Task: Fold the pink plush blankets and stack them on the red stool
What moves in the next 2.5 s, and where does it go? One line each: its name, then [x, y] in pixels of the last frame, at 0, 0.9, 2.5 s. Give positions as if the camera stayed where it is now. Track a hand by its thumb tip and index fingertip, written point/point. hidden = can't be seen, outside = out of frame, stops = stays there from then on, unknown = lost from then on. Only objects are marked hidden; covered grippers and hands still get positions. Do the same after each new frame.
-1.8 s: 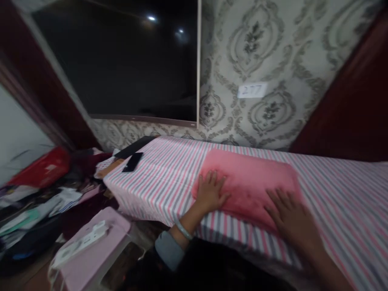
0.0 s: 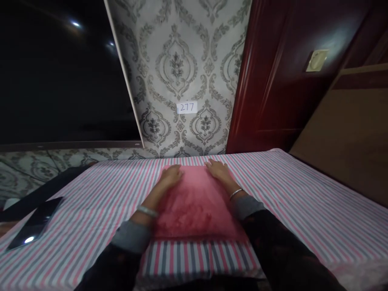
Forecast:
pink plush blanket: [194, 199] [194, 199] [184, 188]
left hand: [181, 171]/[180, 166] [179, 169]/[177, 170] [194, 198]/[199, 185]
right hand: [207, 163]/[208, 163] [212, 167]/[214, 169] [246, 193]/[244, 192]

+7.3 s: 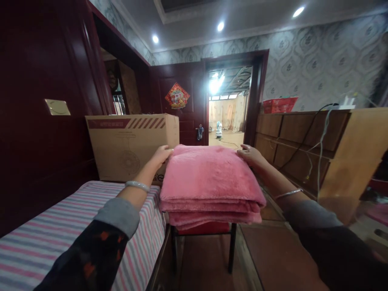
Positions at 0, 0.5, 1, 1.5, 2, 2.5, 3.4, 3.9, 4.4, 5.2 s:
left hand: [177, 148]/[175, 146] [209, 155]/[207, 154] [202, 153]/[199, 155] [185, 151]/[184, 146] [196, 158]/[197, 156] [198, 158]/[197, 155] [191, 154]/[187, 153] [205, 154]/[204, 154] unknown
right hand: [234, 150]/[236, 145] [212, 154]/[208, 153] [211, 154]/[209, 153] [211, 153]/[208, 151] [195, 154]/[192, 154] unknown

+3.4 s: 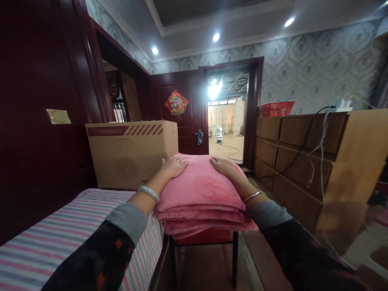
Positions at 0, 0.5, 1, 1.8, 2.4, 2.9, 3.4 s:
left hand: [188, 161]/[184, 159] [202, 160]/[202, 160] unknown
right hand: [211, 159]/[210, 160] [211, 160]/[210, 161] [211, 159]/[210, 160] [209, 164]/[210, 159] [203, 158]/[203, 153] [209, 159]/[208, 157] [243, 164]/[241, 167]

